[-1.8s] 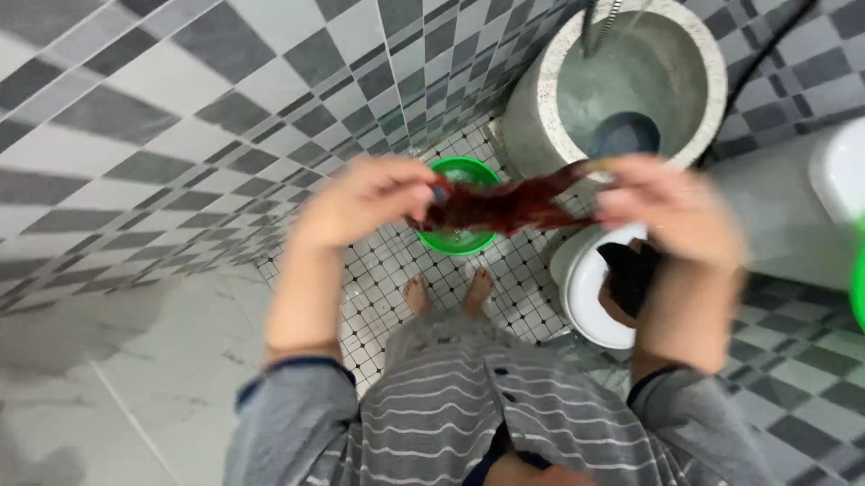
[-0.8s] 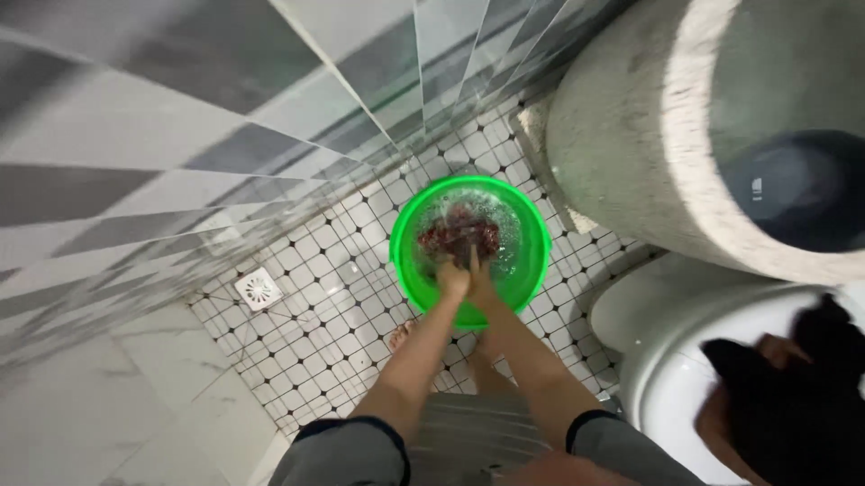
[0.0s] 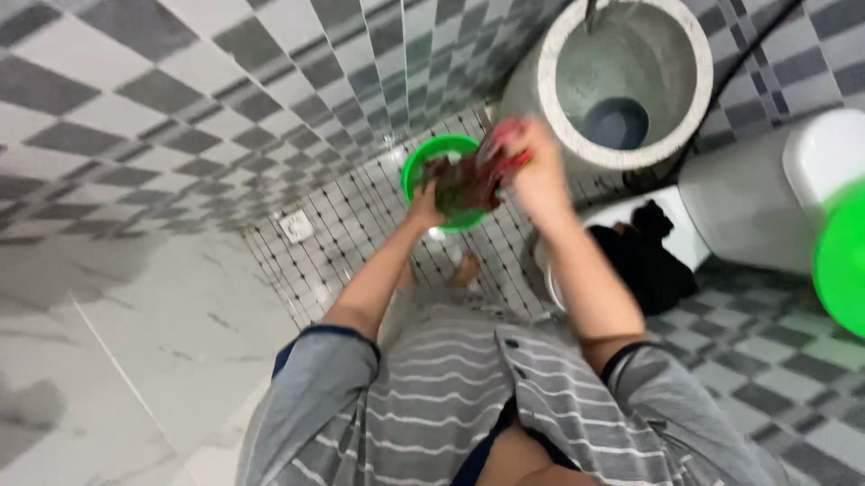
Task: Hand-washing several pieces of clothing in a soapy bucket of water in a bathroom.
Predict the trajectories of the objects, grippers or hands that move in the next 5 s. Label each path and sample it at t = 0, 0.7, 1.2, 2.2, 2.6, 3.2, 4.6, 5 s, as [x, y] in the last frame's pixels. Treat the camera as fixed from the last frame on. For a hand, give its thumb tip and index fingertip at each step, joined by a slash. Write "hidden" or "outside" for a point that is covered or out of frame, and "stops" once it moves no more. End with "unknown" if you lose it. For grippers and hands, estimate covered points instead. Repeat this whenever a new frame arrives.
red patterned garment: [476, 175] [577, 200] [464, 190] [445, 205] [444, 221] [470, 227] [451, 232] [428, 207]
left hand: [452, 218]/[435, 170] [453, 169]/[456, 161] [465, 207]/[461, 180] [387, 158]/[397, 159] [402, 162]/[430, 162] [467, 244]/[477, 202] [477, 213]/[472, 202] [469, 183]/[456, 178]
right hand: [509, 136]/[503, 139] [684, 185]/[686, 203] [486, 190]/[466, 197] [474, 201]/[455, 189] [492, 221]/[468, 217] [504, 190]/[466, 178] [401, 254]/[392, 249] [430, 237]/[439, 226]

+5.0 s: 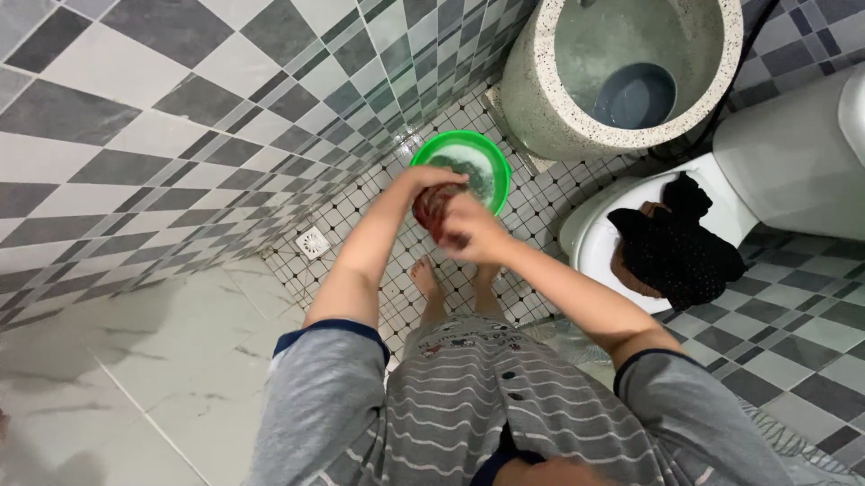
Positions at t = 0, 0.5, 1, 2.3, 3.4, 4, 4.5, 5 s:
red patterned garment: [434, 211] [473, 173] [459, 172] [468, 217] [534, 229] [681, 281] [724, 262] [709, 262]
left hand: [471, 178]/[455, 172] [424, 157]/[443, 167] [373, 179]/[417, 132] [499, 201]/[484, 196] [526, 187]/[529, 189] [649, 227]/[650, 228] [676, 244]/[672, 224] [659, 250]/[666, 223]
right hand: [443, 246]/[451, 235] [537, 155]/[518, 146] [520, 165]/[494, 151] [436, 279]/[428, 267] [544, 266]/[555, 275] [740, 314]/[713, 319] [729, 276]/[758, 280] [725, 272]/[744, 281]

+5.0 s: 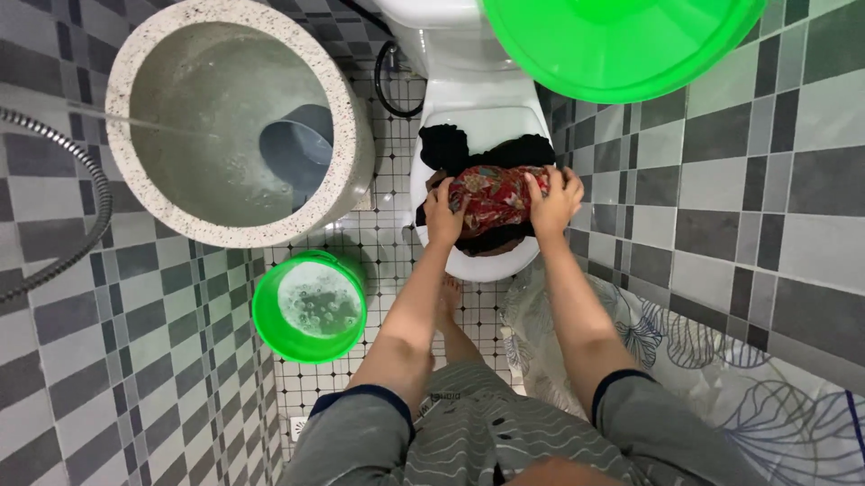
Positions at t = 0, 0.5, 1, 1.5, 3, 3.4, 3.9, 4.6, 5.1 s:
red patterned garment: [497, 196] [524, 265] [524, 265] [524, 265] [524, 265] [524, 265] [524, 265] hidden hidden
green plastic bucket: [309, 306] [309, 306] [309, 306] [312, 381] [340, 333] [338, 336] stops
left hand: [468, 200]/[451, 174] [442, 282]/[419, 258] [368, 380]/[350, 364] [387, 372]/[381, 348] [381, 385]/[382, 368] [384, 374]/[387, 350] [384, 370]/[379, 346] [380, 355]/[380, 353] [370, 358]/[370, 357]
right hand: [527, 174]/[548, 164] [476, 272]/[491, 243] [372, 381]/[351, 362] [372, 363]/[355, 348] [386, 320]/[390, 315] [360, 324]/[363, 323] [338, 325]/[335, 323] [333, 325]/[328, 322] [327, 328]/[325, 323]

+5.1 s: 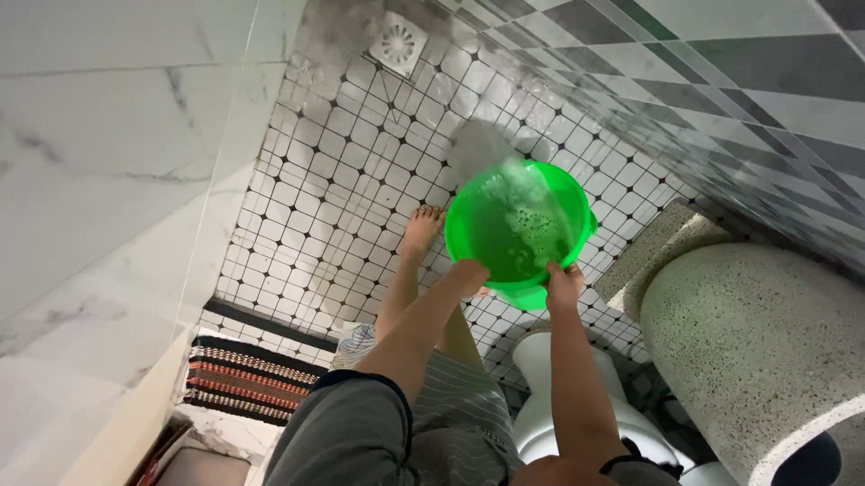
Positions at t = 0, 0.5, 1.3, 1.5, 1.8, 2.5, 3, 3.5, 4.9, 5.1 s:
green plastic bucket: [520, 234] [516, 227] [514, 206] [507, 203] [512, 203] [515, 197] [515, 206] [522, 230] [531, 176] [530, 177]
left hand: [488, 285]/[484, 277] [485, 275]/[478, 272] [471, 243]/[471, 239] [469, 233]/[470, 231] [470, 228]/[469, 227] [473, 233]/[485, 225] [475, 234]/[479, 229] [477, 245]/[480, 240] [460, 230]/[462, 225] [462, 221]/[466, 217]
right hand: [549, 260]/[555, 258] [548, 237]/[551, 233] [523, 220]/[513, 194] [509, 220]/[501, 217] [509, 220]/[506, 222] [517, 218]/[518, 219] [518, 217]/[517, 216] [522, 222]/[519, 221] [500, 258]/[498, 242] [490, 255]/[494, 239]

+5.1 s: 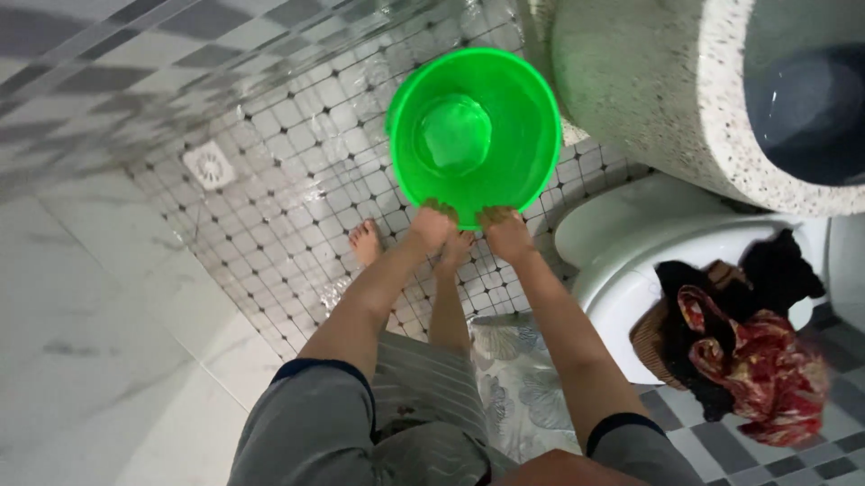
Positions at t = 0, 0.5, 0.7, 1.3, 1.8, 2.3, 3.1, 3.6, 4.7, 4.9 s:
green plastic bucket: [474, 139] [452, 143] [462, 108] [462, 108] [462, 108] [462, 108] [463, 56] [495, 84] [472, 119] [477, 105]
gray plastic water dipper: [811, 116] [811, 116] [811, 116] [811, 116] outside outside outside outside outside [562, 25]
left hand: [446, 226]/[446, 220] [452, 219]/[455, 211] [479, 216]/[480, 201] [633, 23]/[627, 11] outside outside outside/[698, 9] [662, 113]/[624, 101] [483, 85]/[469, 82] [486, 108]/[481, 100]
right hand: [489, 227]/[478, 213] [477, 230]/[474, 207] [509, 215]/[511, 192] [758, 5]/outside outside outside [514, 119]/[500, 101] [524, 122]/[515, 101] [522, 134]/[515, 128] [532, 117]/[523, 114]

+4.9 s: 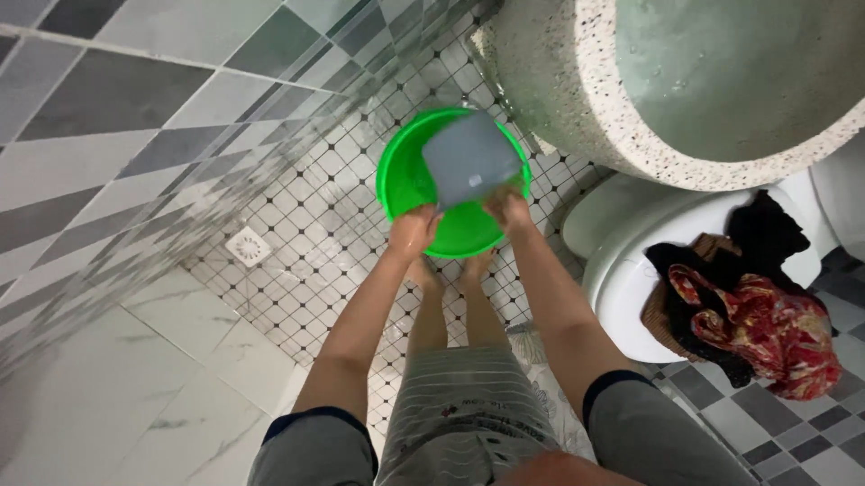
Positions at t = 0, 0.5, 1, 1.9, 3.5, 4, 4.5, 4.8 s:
green plastic bucket: [453, 182] [466, 178] [443, 184] [438, 178] [478, 209] [481, 210] [481, 214] [483, 218]
gray plastic water dipper: [472, 159] [411, 164] [466, 124] [638, 41] [487, 227] [570, 260] [534, 245] [837, 244]
left hand: [439, 215]/[435, 208] [373, 214]/[373, 206] [463, 227]/[441, 195] [427, 204]/[423, 197] [431, 209]/[433, 191] [507, 197]/[512, 191] [510, 160]/[518, 157] [452, 196]/[446, 200]
right hand: [502, 188]/[495, 184] [431, 188]/[420, 193] [470, 192]/[457, 194] [634, 84]/[644, 74] [498, 279]/[511, 274] [562, 319]/[571, 317] [557, 297]/[558, 286] [687, 302]/[722, 287]

